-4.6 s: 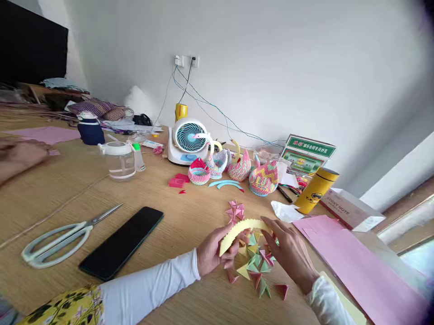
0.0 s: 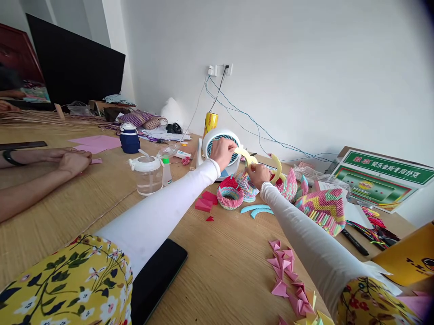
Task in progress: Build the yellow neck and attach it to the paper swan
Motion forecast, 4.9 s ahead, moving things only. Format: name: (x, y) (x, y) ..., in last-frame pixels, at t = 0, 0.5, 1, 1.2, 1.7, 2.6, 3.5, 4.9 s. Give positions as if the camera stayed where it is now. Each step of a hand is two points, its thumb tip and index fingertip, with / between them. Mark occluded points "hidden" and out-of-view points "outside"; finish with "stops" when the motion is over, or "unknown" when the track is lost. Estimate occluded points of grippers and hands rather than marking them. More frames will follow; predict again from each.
curved yellow paper neck: (247, 155) (249, 154) (265, 243) (297, 307) outside outside outside outside
left hand: (233, 150)/(238, 151) (234, 148)/(240, 149) (308, 238)/(310, 233) (333, 271)/(343, 284) (296, 322)/outside outside outside outside
right hand: (246, 169)/(250, 171) (251, 165)/(252, 171) (298, 230)/(288, 215) (379, 312)/(356, 277) outside outside outside outside

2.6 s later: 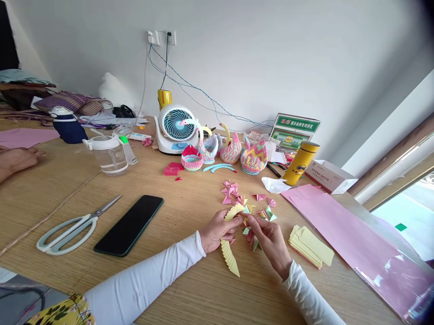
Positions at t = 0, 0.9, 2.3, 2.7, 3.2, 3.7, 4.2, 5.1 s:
curved yellow paper neck: (224, 237) (222, 234) (235, 224) (231, 219) (234, 212) (237, 210) (236, 201) (233, 201)
yellow folded paper triangle: (245, 216) (259, 212) (257, 202) (260, 189) (260, 193) (266, 195) (290, 178) (288, 178)
left hand: (248, 218)/(244, 219) (238, 202)/(247, 219) (256, 200)/(253, 209) (254, 193)/(257, 206) (248, 196)/(258, 206) (250, 200)/(261, 203) (253, 210)/(261, 201) (254, 209)/(258, 199)
right hand: (248, 218)/(239, 216) (264, 216)/(259, 211) (261, 208)/(250, 198) (266, 189)/(261, 189) (263, 195)/(258, 195) (264, 199)/(258, 199) (291, 181)/(286, 180) (289, 178)/(289, 179)

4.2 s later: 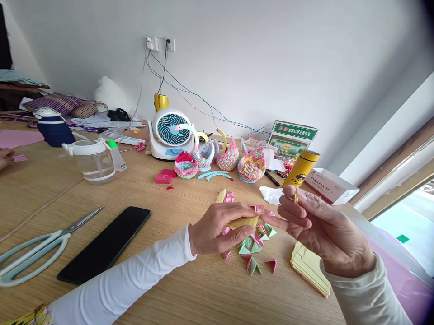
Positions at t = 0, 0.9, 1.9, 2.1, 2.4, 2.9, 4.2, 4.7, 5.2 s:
curved yellow paper neck: (232, 218) (228, 218) (233, 233) (232, 233) (232, 233) (235, 235) (230, 232) (228, 233) (226, 236)
yellow folded paper triangle: (296, 197) (294, 197) (267, 275) (267, 275) (266, 274) (260, 279) (259, 216) (254, 210) (252, 210)
left hand: (252, 232)/(261, 220) (253, 230)/(257, 216) (252, 219)/(256, 228) (252, 219)/(256, 227) (253, 219)/(257, 228) (258, 225)/(263, 235) (253, 220)/(258, 224) (247, 211)/(253, 223) (248, 208)/(247, 225)
right hand: (297, 200)/(290, 197) (295, 196)/(294, 197) (255, 282)/(263, 296) (254, 279)/(261, 297) (254, 279)/(263, 296) (254, 285)/(258, 304) (265, 220)/(257, 216) (261, 214)/(259, 212) (260, 214)/(255, 212)

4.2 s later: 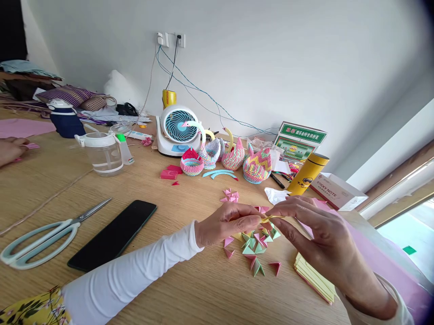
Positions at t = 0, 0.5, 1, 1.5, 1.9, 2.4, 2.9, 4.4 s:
curved yellow paper neck: (239, 232) (236, 232) (233, 235) (232, 234) (232, 234) (232, 234) (232, 233) (212, 256)
yellow folded paper triangle: (269, 218) (263, 211) (261, 211) (261, 206) (259, 206) (255, 206) (255, 204) (232, 219)
left hand: (263, 221)/(266, 226) (256, 212)/(261, 224) (258, 209)/(255, 225) (255, 205)/(245, 223) (255, 203)/(249, 219) (254, 202)/(247, 217) (252, 200)/(246, 214) (231, 216)/(237, 228)
right hand: (275, 222)/(266, 218) (270, 215)/(268, 214) (269, 216)/(265, 213) (272, 211)/(262, 200) (269, 214)/(259, 202) (266, 216)/(252, 198) (268, 213)/(253, 193) (254, 225)/(254, 231)

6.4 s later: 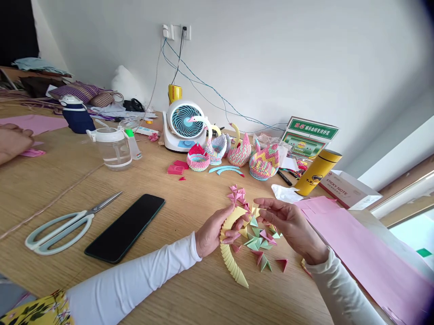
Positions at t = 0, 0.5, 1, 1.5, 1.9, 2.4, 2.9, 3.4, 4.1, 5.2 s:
curved yellow paper neck: (226, 246) (227, 240) (239, 228) (235, 229) (234, 230) (233, 230) stops
yellow folded paper triangle: (256, 212) (261, 215) (269, 229) (261, 299) (260, 300) hidden hidden hidden hidden hidden
left hand: (239, 206)/(247, 222) (245, 217)/(257, 227) (251, 226)/(259, 227) (251, 230)/(259, 230) (250, 231)/(259, 230) (253, 232)/(260, 231) (253, 233)/(260, 232) (253, 233)/(259, 232) (256, 241)/(261, 241) (257, 243)/(263, 243)
right hand: (260, 212)/(254, 207) (267, 216)/(261, 213) (274, 226)/(264, 226) (265, 287)/(246, 313) (262, 290)/(252, 315) (264, 284)/(251, 312) (263, 283)/(252, 310) (260, 284)/(253, 309) (259, 281)/(255, 308) (263, 283)/(256, 314)

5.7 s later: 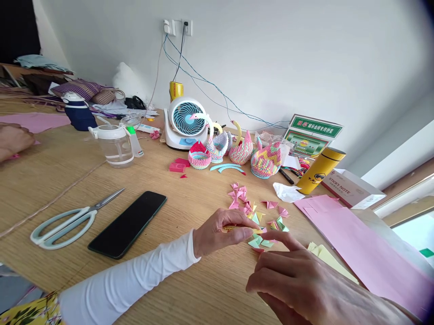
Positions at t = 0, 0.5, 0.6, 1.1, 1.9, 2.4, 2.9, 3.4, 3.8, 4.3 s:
curved yellow paper neck: (234, 228) (234, 229) (234, 230) (236, 232) (226, 225) (224, 223) (224, 222) (227, 228) (227, 242) (226, 245)
yellow folded paper triangle: hidden hidden hidden hidden (261, 225) (256, 222) (255, 218) (251, 215) (255, 208) (252, 209)
left hand: (254, 235)/(262, 236) (253, 236)/(261, 235) (253, 237)/(261, 237) (258, 244)/(264, 242) (251, 229)/(262, 230) (249, 223)/(260, 224) (249, 221)/(258, 219) (251, 216)/(255, 226) (251, 212)/(251, 222) (251, 213)/(251, 223)
right hand: (265, 279)/(253, 306) (260, 278)/(253, 307) (259, 279)/(253, 309) (257, 280)/(254, 311) (274, 228)/(263, 221) (273, 225)/(262, 224) (271, 226)/(258, 227) (265, 221)/(251, 215) (264, 213)/(256, 201) (261, 215)/(249, 202)

